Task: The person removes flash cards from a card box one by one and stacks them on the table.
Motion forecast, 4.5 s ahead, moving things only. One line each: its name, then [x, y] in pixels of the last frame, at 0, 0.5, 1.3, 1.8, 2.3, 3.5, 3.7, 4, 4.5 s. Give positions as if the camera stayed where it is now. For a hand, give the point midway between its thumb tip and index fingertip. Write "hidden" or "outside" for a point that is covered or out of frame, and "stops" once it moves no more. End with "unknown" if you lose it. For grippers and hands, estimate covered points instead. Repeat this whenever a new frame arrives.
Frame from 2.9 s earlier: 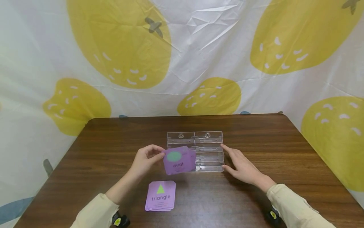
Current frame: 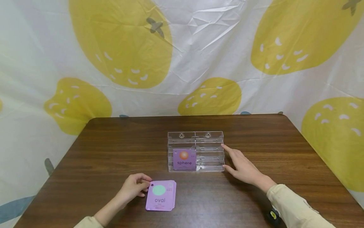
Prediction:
left hand: [155, 178] [154, 176] [166, 162] [172, 152] [174, 148] [180, 153] [179, 153] [179, 153] [177, 147]

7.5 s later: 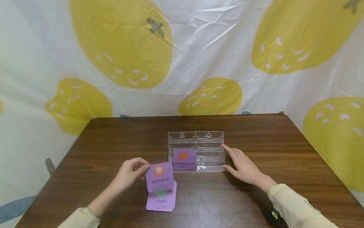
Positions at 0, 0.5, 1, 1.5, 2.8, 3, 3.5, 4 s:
purple sphere flash card: [160, 177] [159, 188] [160, 193] [160, 194] stops
left hand: [154, 164] [154, 171] [155, 176] [156, 177] [155, 176] [155, 175] [161, 167] [170, 160]

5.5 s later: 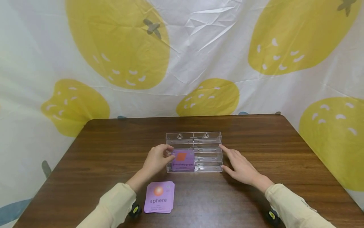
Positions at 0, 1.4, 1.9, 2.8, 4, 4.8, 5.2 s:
purple parallelogram flash card: [183, 161] [183, 162] [180, 155] [177, 160] [162, 181] [159, 192] [159, 196]
left hand: [177, 151] [176, 153] [172, 147] [168, 150] [155, 169] [154, 176] [155, 179]

